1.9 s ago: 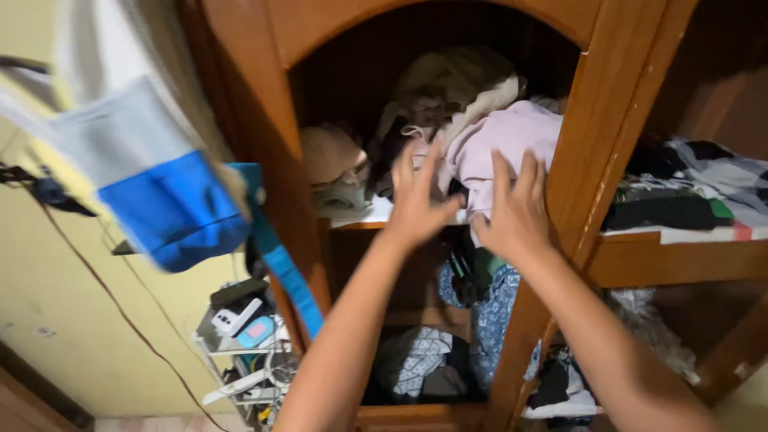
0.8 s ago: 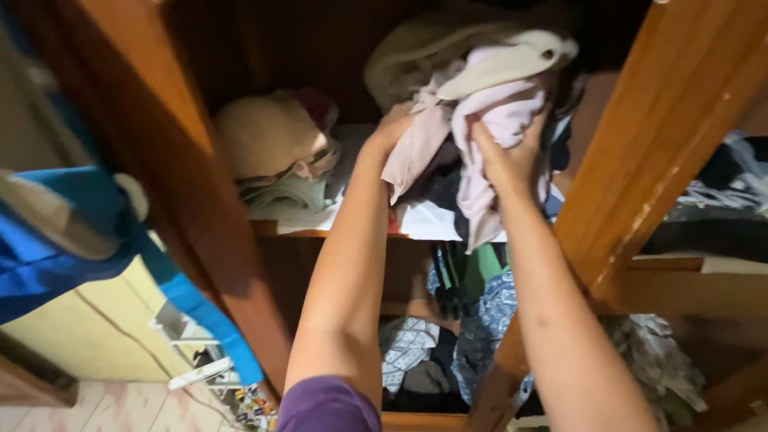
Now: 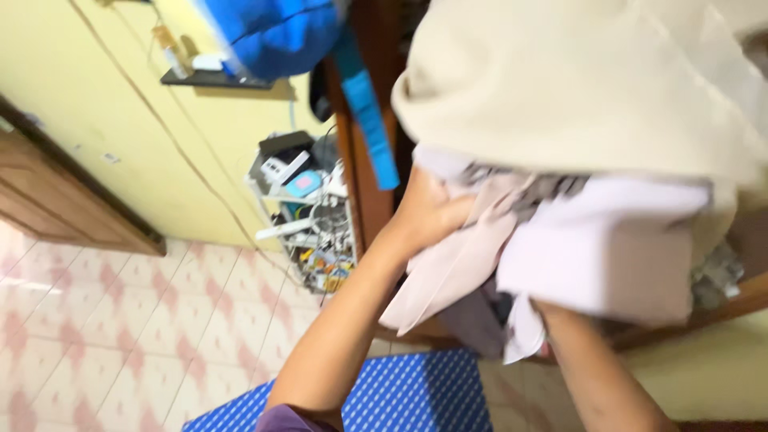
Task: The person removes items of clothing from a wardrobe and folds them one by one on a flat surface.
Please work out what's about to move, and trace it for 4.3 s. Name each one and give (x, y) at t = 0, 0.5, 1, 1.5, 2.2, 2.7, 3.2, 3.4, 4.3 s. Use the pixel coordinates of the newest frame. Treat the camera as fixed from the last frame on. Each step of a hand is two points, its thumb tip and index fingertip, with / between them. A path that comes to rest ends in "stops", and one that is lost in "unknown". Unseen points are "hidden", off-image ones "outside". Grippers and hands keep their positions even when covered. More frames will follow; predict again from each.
bundle of lilac, pink and grey clothes: (552, 240) outside outside outside outside outside outside outside hidden
cream cloth: (576, 84) (337, 315) (225, 412) (223, 411) (211, 412) stops
taupe brown cloth: hidden hidden (441, 364) (441, 364) (435, 349) (390, 383) (286, 413) (287, 391) hidden
left hand: (497, 198)/(490, 149) (316, 384)/(317, 356) outside outside (371, 418)/(373, 406) (375, 369)/(390, 372) outside (262, 420)/(256, 406) (506, 149)/(520, 96)
right hand: (523, 232)/(542, 199) (352, 416)/(359, 377) outside outside/(308, 425) (419, 402)/(418, 388) (380, 429)/(375, 421) outside outside/(254, 426) (541, 122)/(547, 89)

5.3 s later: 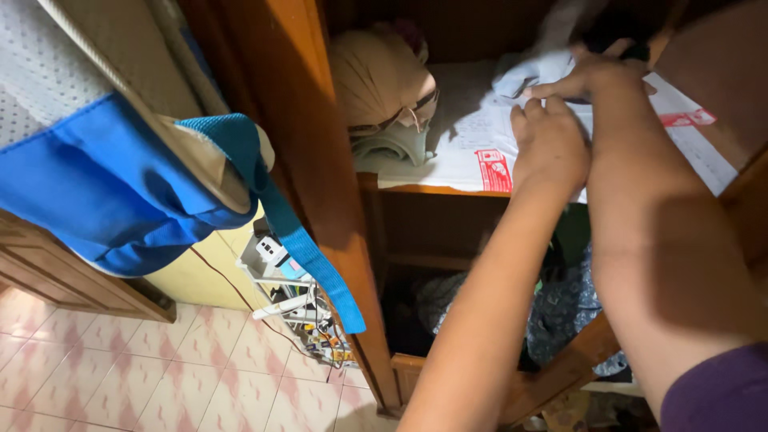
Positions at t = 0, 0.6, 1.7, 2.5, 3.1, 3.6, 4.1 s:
pale blue patterned cloth: (534, 72) (533, 74) outside outside outside outside outside
black garment with white lettering: (618, 42) hidden outside outside outside outside hidden
white sheet of paper: (564, 22) (547, 31) outside hidden hidden hidden hidden
left hand: (585, 139)/(547, 101) (551, 80)/(495, 63) outside outside outside outside/(663, 420) (632, 416)/(666, 394)
right hand: (533, 98)/(585, 38) (553, 80)/(556, 64) outside outside outside outside outside

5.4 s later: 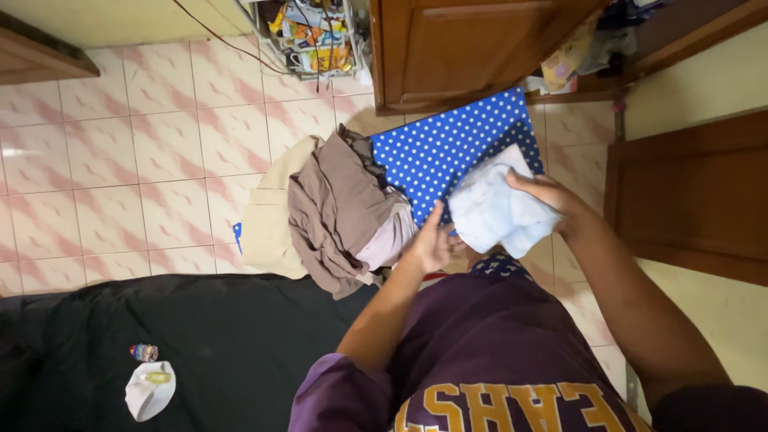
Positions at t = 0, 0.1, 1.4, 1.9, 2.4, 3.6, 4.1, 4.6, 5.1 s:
pale blue patterned cloth: (502, 206) (486, 187) (448, 146) (478, 159) (481, 174) (451, 172) (425, 187) (418, 195) (439, 177)
left hand: (435, 200)/(464, 218) (443, 188)/(478, 190) (449, 222)/(444, 218) (442, 225)/(434, 233) (428, 222)/(424, 211) (420, 197)/(420, 191) (383, 208)/(401, 200) (409, 221)/(390, 221) (437, 199)/(422, 182)
right hand: (509, 180)/(496, 185) (518, 177)/(501, 178) (437, 185)/(429, 167) (557, 167)/(552, 162) (554, 164)/(557, 164) (511, 173)/(511, 171) (432, 241)/(424, 195) (453, 207)/(462, 199) (476, 192)/(474, 188)

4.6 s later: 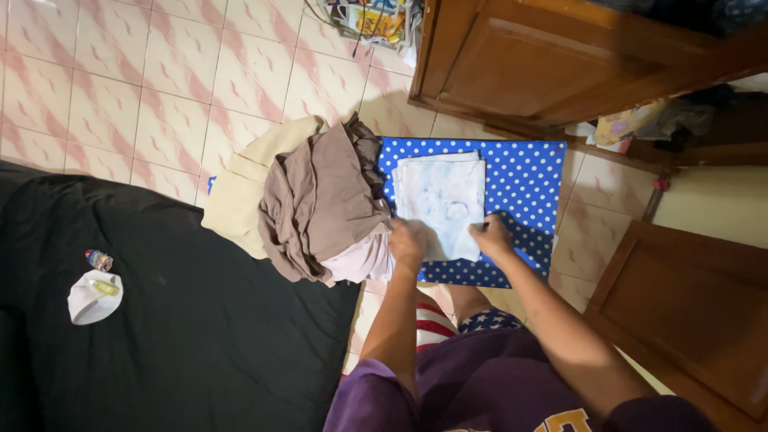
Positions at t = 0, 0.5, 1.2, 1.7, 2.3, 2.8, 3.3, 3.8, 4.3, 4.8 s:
taupe brown cloth: (320, 202) (320, 202) (320, 202) (339, 187) (315, 211) (400, 202) (460, 222) (476, 179) (511, 135) (532, 182)
pale blue patterned cloth: (439, 206) (475, 197) (516, 187) (542, 256) stops
left hand: (420, 227)/(400, 220) (459, 220)/(448, 194) (447, 211)/(442, 192) (310, 221)/(276, 211) (315, 239)/(312, 221) (342, 226)/(365, 225) (412, 222)/(425, 210) (407, 139)/(352, 106) (393, 97)/(395, 81) (438, 95)/(414, 50)
right hand: (472, 226)/(484, 220) (502, 220)/(502, 214) (531, 217)/(549, 195) (375, 205)/(372, 198) (329, 194)/(324, 200) (456, 225)/(409, 175) (522, 201)/(506, 176) (552, 181)/(556, 158) (572, 160)/(599, 109) (628, 197)/(643, 180)

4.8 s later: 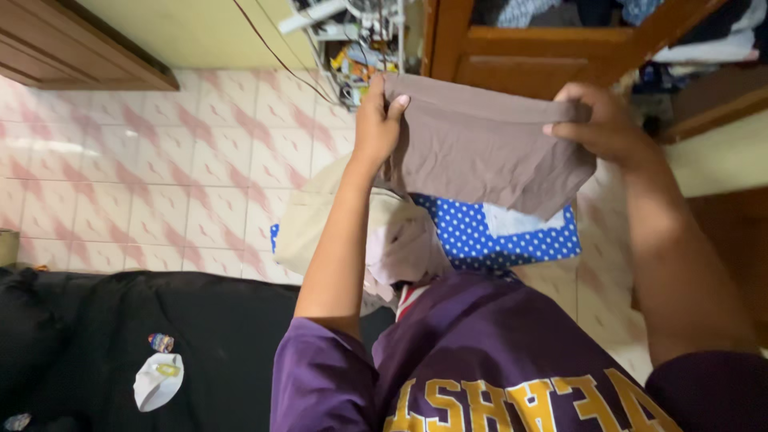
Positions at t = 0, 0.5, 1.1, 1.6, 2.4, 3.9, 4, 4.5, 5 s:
taupe brown cloth: (486, 144) (487, 137) (429, 207) (460, 188) (463, 208) (444, 208) (465, 212) (473, 198) hidden
pale blue patterned cloth: (523, 216) (523, 216) (523, 216) (523, 216) (523, 216) (501, 177) (527, 167) (514, 154) (476, 196)
left hand: (405, 96)/(384, 71) (454, 134)/(447, 121) (430, 192)/(444, 189) (398, 181)/(417, 186) (442, 235)/(409, 238) (416, 210)/(427, 205) (435, 204)/(447, 202) (460, 207)/(446, 207) (451, 217)/(442, 214)
right hand: (548, 132)/(556, 121) (538, 194)/(535, 165) (529, 205)/(526, 202) (495, 176)/(492, 168) (496, 222)/(503, 219) (525, 196)/(521, 192) (548, 187)/(544, 180) (543, 180)/(533, 172) (517, 230)/(521, 218)

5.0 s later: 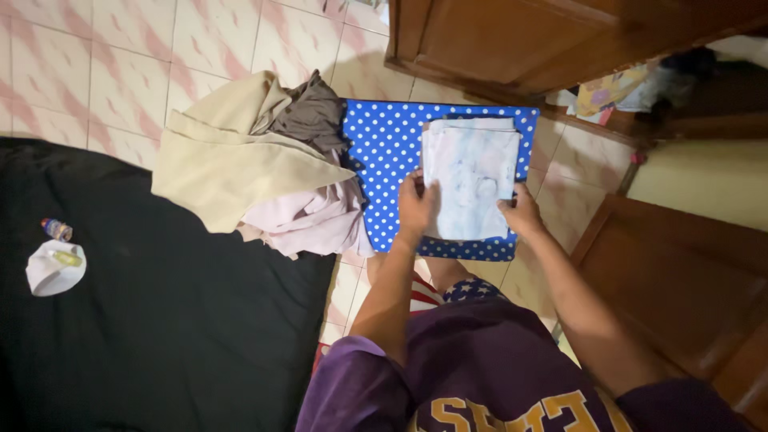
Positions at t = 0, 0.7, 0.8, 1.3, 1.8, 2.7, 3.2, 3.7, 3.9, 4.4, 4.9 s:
cream cloth: (234, 154) (234, 154) (234, 154) (234, 154) (234, 154) (234, 154) (234, 154) (234, 154) (234, 154) (258, 149) (298, 143)
pale blue patterned cloth: (470, 178) (459, 195) (460, 187) (410, 204) (477, 166) (474, 166) (464, 178) stops
left hand: (429, 181)/(419, 172) (452, 185)/(426, 174) (453, 180)/(428, 175) (389, 163)/(404, 156) (443, 182)/(427, 173) (450, 183)/(432, 166) (457, 202)/(457, 170) (350, 209)/(356, 190) (274, 215)/(272, 208) (264, 201)/(287, 187) (179, 131)/(201, 112)
right hand: (499, 203)/(507, 189) (488, 193)/(495, 178) (490, 190)/(500, 177) (417, 222)/(414, 206) (502, 208)/(512, 188) (494, 202)/(519, 179) (484, 182)/(500, 147) (405, 170)/(399, 139) (308, 189)/(294, 176) (272, 202)/(261, 200) (438, 182)/(437, 192)

